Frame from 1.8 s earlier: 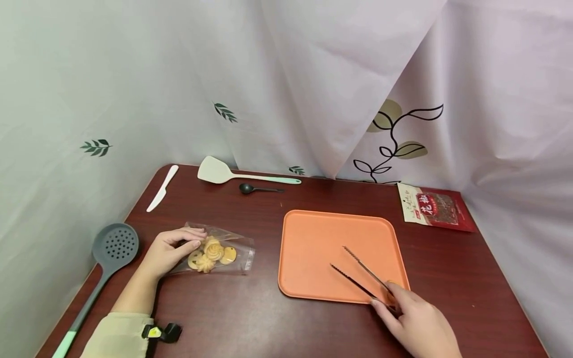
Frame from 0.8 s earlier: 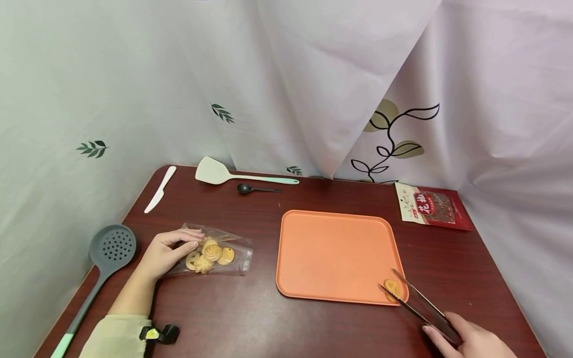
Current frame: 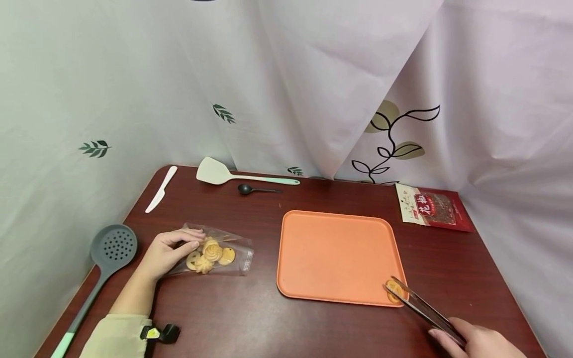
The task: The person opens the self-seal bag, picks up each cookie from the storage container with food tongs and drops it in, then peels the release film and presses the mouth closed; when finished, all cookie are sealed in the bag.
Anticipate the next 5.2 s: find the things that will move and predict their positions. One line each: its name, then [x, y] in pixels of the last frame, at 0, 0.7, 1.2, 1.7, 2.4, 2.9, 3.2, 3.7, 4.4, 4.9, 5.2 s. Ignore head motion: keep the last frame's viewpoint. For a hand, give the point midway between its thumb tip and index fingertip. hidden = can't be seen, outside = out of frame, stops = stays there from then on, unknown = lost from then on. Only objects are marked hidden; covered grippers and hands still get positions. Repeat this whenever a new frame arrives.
metal food tongs: [426, 312] [421, 307] [403, 295] [409, 304] [405, 302] [389, 292] [367, 285] [325, 280] [288, 267] [275, 266] [263, 262]
pretzel-shaped cookie: [395, 289] [390, 286] [374, 279] [374, 279] [370, 275] [354, 268] [331, 264] [288, 263] [249, 256] [238, 256] [228, 253]
right hand: [437, 337] [434, 333] [413, 316] [420, 331] [416, 328] [400, 317] [381, 311] [339, 302] [296, 284] [284, 281] [273, 276]

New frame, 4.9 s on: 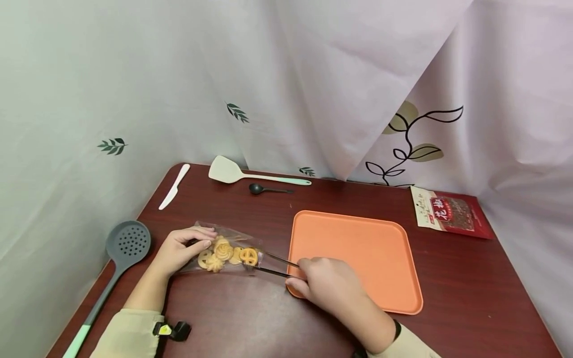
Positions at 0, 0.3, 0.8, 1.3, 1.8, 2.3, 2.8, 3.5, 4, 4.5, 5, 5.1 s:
metal food tongs: [286, 267] [274, 263] [287, 258] [274, 266] [261, 263] [250, 261] [251, 259] [273, 259] [310, 251] [374, 248] [445, 270] [457, 273]
pretzel-shaped cookie: [249, 257] [239, 253] [249, 245] [239, 256] [226, 253] [215, 251] hidden hidden hidden hidden hidden hidden
right hand: [295, 284] [284, 278] [292, 273] [281, 279] [269, 276] [255, 273] [258, 270] [282, 274] [313, 265] [377, 264] [449, 293] [460, 297]

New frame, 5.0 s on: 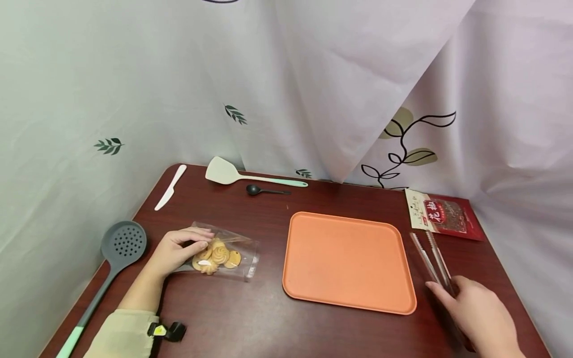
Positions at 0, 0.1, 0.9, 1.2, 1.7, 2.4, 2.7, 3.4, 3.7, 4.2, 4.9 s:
metal food tongs: [439, 271] [450, 274] [472, 289] [472, 290] [471, 295] stops
left hand: [200, 246] [200, 246] [200, 246] [200, 246] [200, 246] [202, 246] [202, 246] [203, 246] [203, 249] [208, 254] [239, 233]
right hand: [442, 293] [452, 297] [473, 305] [475, 301] [431, 262] [309, 250] [278, 255] [257, 246] [254, 245] [249, 240] [247, 238]

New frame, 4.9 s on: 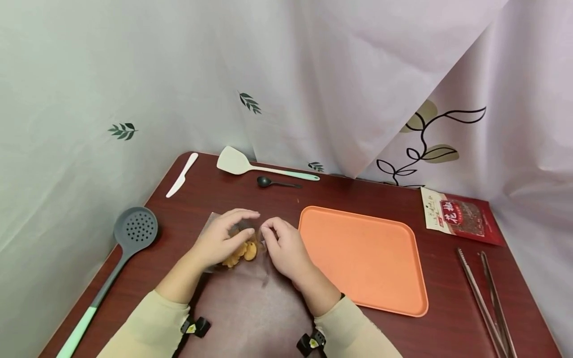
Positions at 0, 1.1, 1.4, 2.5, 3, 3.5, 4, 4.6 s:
left hand: [249, 225] [258, 231] [259, 232] [259, 233] [256, 230] [254, 227] [250, 223] [249, 222]
right hand: [257, 231] [259, 229] [258, 229] [261, 229] [266, 225] [267, 224] [268, 224] [276, 222]

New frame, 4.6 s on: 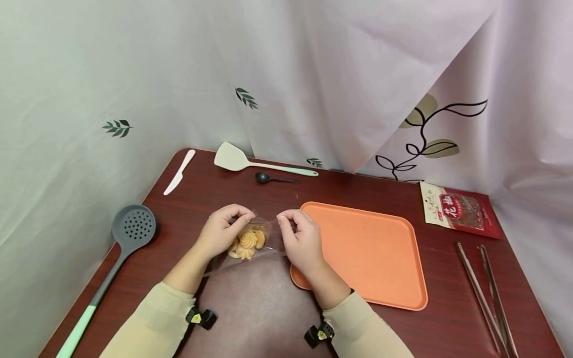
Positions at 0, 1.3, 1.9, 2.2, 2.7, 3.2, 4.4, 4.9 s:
thin release film strip: [274, 221] [284, 235] [288, 244] [288, 247] [297, 252] [311, 261] [332, 293] [384, 308]
left hand: [247, 219] [243, 217] [242, 217] [241, 217] [240, 216] [238, 213] [234, 210] [234, 210]
right hand: [274, 219] [295, 235] [302, 244] [309, 248] [321, 258] [327, 268] [351, 296] [396, 287]

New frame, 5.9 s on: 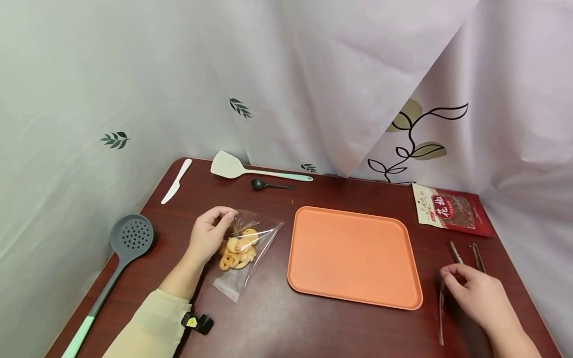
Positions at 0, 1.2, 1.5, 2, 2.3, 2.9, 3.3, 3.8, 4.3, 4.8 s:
clear self-seal bag of cookies: [242, 251] [242, 252] [242, 251] [242, 253] [241, 253] [247, 249] [253, 241] [267, 232] [290, 248] [307, 252]
left hand: [228, 215] [229, 216] [229, 216] [230, 218] [230, 220] [225, 217] [215, 212] [220, 212] [245, 221] [269, 232]
right hand: [444, 276] [433, 259] [401, 255] [282, 261] [270, 247] [265, 238] [270, 237] [291, 227] [316, 232] [330, 238]

